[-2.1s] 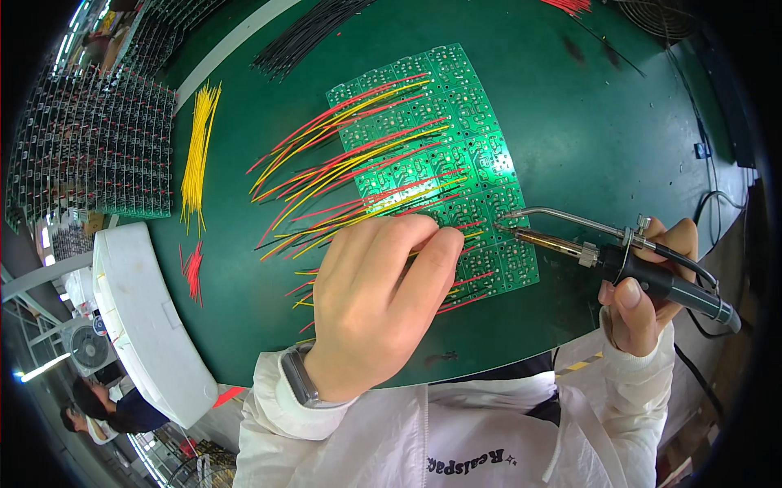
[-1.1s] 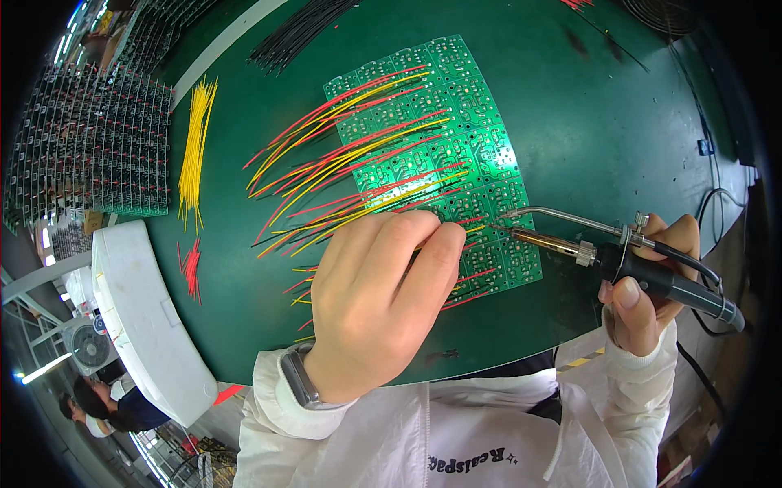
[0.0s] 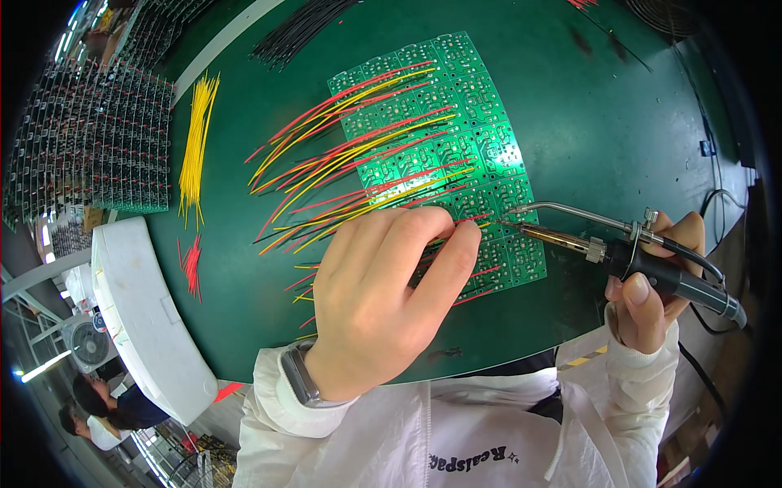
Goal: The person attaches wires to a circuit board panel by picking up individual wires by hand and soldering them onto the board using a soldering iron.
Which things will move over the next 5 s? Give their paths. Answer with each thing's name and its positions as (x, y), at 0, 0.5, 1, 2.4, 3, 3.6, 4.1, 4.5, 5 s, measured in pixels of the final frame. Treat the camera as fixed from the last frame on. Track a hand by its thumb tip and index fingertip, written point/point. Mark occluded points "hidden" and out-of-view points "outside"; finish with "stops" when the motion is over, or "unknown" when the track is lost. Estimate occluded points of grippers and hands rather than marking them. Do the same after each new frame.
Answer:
soldering iron with solder feed tube: (622, 259) (624, 259) (627, 256) (661, 239) (644, 279) (632, 287) (627, 289) stops
long yellow wire: (483, 226) (438, 234) (394, 242) stops
long yellow wire: hidden hidden hidden (502, 306) (422, 301) stops
left hand: (429, 250)/(464, 228) (421, 246)/(453, 221) (205, 129)/(197, 123) (463, 323)/(482, 313) (457, 301)/(469, 266) (452, 290)/(470, 268) stops
right hand: (631, 282)/(656, 254) (634, 284)/(660, 255) (635, 282)/(662, 254) (677, 267)/(685, 244) (657, 306)/(677, 268) (640, 314)/(669, 270) (634, 315)/(664, 272) (632, 316)/(661, 273) unknown

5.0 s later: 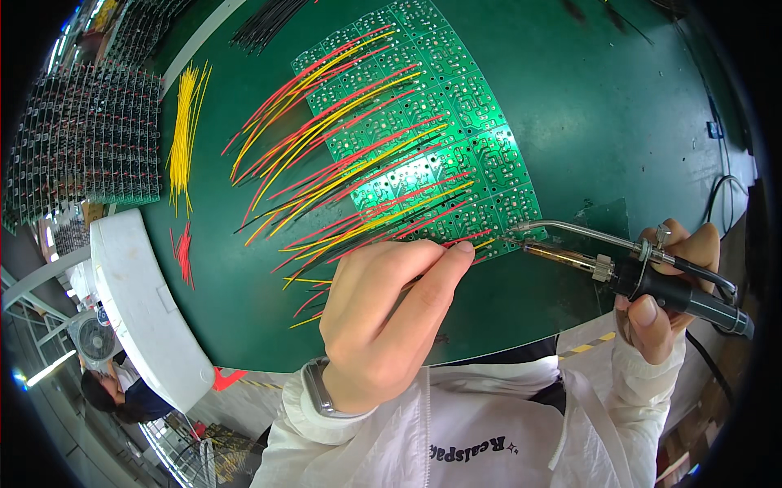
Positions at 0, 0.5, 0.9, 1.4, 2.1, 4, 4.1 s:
soldering iron with solder feed tube: (628, 278) (627, 278) (630, 278) (647, 268) (653, 245) (593, 73) (593, 75)
long yellow wire: (409, 285) (409, 286) (411, 285) (426, 272) (398, 309) stops
left hand: (437, 267)/(458, 249) (435, 268)/(455, 251) (433, 270)/(457, 251) (440, 284)/(449, 243) (169, 237)/(166, 235) (406, 72)/(411, 56) (406, 69)/(410, 52)

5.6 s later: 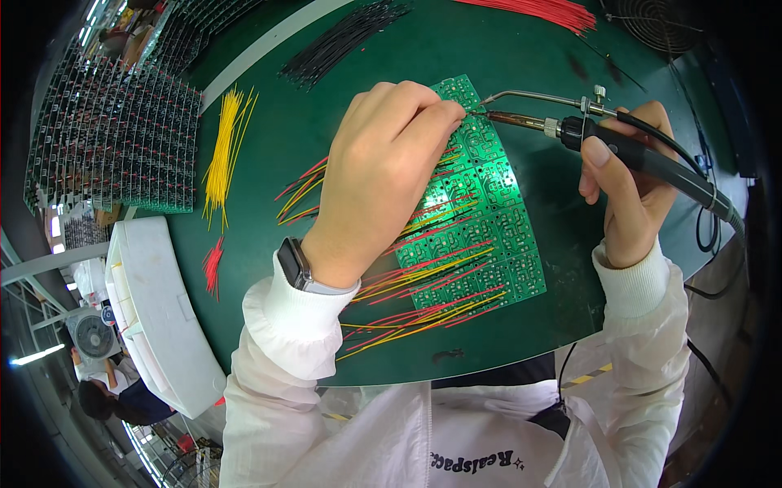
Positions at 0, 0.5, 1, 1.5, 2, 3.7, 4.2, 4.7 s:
soldering iron with solder feed tube: hidden (581, 135) (590, 134) (594, 130) (590, 130) hidden (597, 132) (548, 22)
short red wire: (467, 113) (469, 114) (470, 110) (446, 117) stops
small bunch of short red wires: hidden hidden hidden hidden hidden (254, 221) (221, 237) (243, 174)
left hand: (445, 126)/(451, 113) (444, 125)/(450, 112) (443, 126)/(449, 115) (366, 122)/(379, 100) (206, 261)/(204, 256) (237, 224)/(236, 223) (210, 229)/(212, 227) (219, 178)/(228, 159)

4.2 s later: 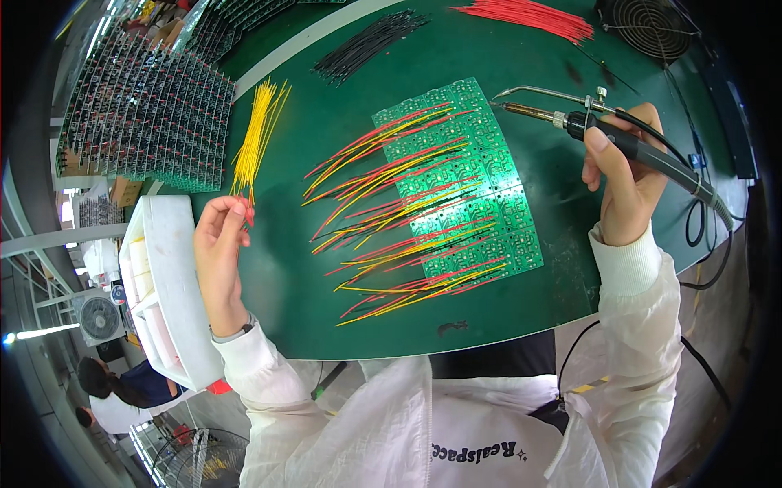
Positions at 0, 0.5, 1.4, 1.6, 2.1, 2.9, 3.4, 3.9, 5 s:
soldering iron with solder feed tube: (585, 127) (539, 36) (530, 19) (520, 26) (535, 21) (522, 26) (522, 26) (515, 27) (502, 35)
small bunch of short red wires: (248, 213) (287, 148) (483, 61) (485, 68) (457, 66) (503, 93) (389, 74) hidden (231, 224)
short red wire: hidden hidden hidden hidden hidden hidden (492, 87) (483, 82) (473, 93)
left hand: (238, 206)/(240, 204) (265, 149)/(272, 135) (470, 67)/(463, 53) (470, 68)/(464, 55) (415, 40)/(420, 38) (468, 100)/(480, 78) (436, 65)/(431, 49) (440, 88)/(442, 69) (431, 120)/(439, 81)
right hand: (588, 130)/(609, 128) (549, 41)/(554, 45) (536, 22)/(521, 12) (531, 26)/(520, 18) (555, 20)/(532, 24) (539, 29)/(540, 20) (540, 28)/(527, 22) (533, 29)/(524, 21) (514, 39)/(522, 33)

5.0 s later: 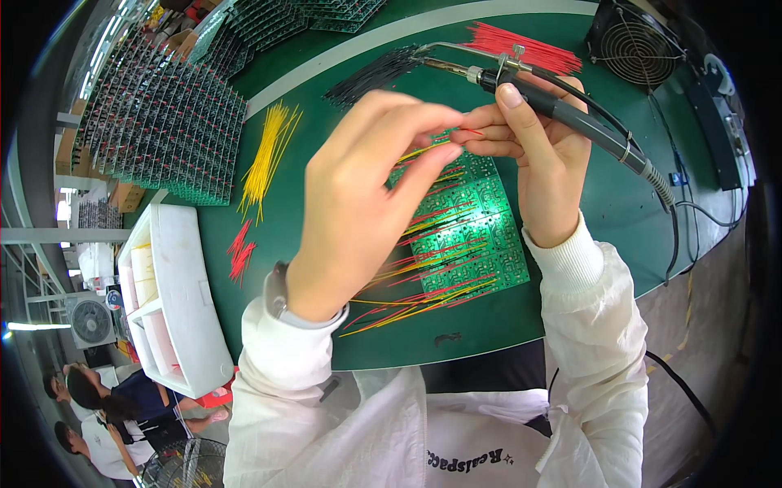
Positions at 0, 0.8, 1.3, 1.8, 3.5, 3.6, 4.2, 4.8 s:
soldering iron with solder feed tube: (499, 82) (511, 71) (577, 102) (578, 190) (568, 206) (567, 206) (572, 204) (582, 204)
short red wire: (472, 132) (463, 125) (466, 164) (476, 180) (481, 178) (482, 177) (484, 176) (468, 180)
left hand: (435, 155)/(444, 123) (428, 131)/(445, 119) (450, 175)/(453, 166) (464, 185)/(468, 176) (465, 185)/(471, 176) (466, 185)/(471, 176) (466, 183)/(470, 176) (243, 252)/(242, 243)
right hand: (509, 87)/(516, 78) (518, 77)/(520, 71) (571, 115)/(591, 103) (571, 201)/(599, 193) (562, 220)/(589, 211) (562, 218)/(589, 211) (569, 219)/(599, 211) (579, 217)/(603, 209)

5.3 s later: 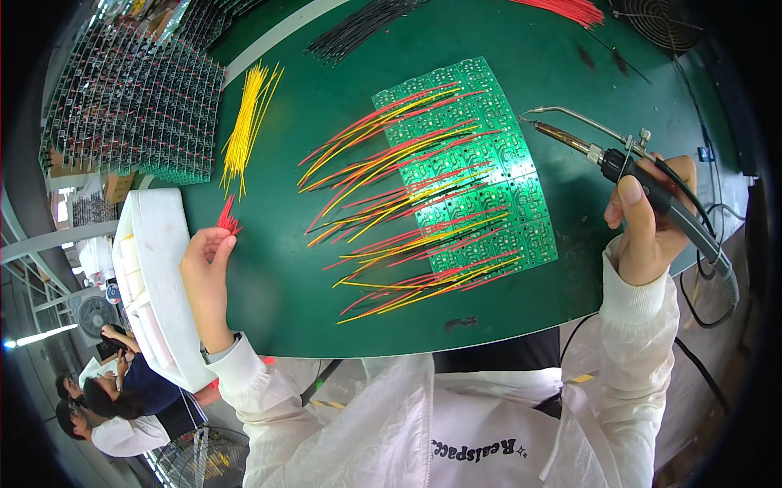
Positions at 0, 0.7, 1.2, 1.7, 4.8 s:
soldering iron with solder feed tube: (620, 166) (617, 168) (616, 168) (636, 192) (636, 219)
short red wire: hidden (235, 228) (335, 241) (467, 211) (503, 180)
left hand: (229, 238)/(225, 235) (225, 230)/(225, 225) (320, 222)/(321, 204) (440, 214)/(454, 195) (369, 199)/(373, 170)
right hand: (620, 181)/(643, 177) (618, 182)/(642, 176) (620, 181)/(642, 175) (637, 206)/(659, 205) (643, 229)/(660, 227)

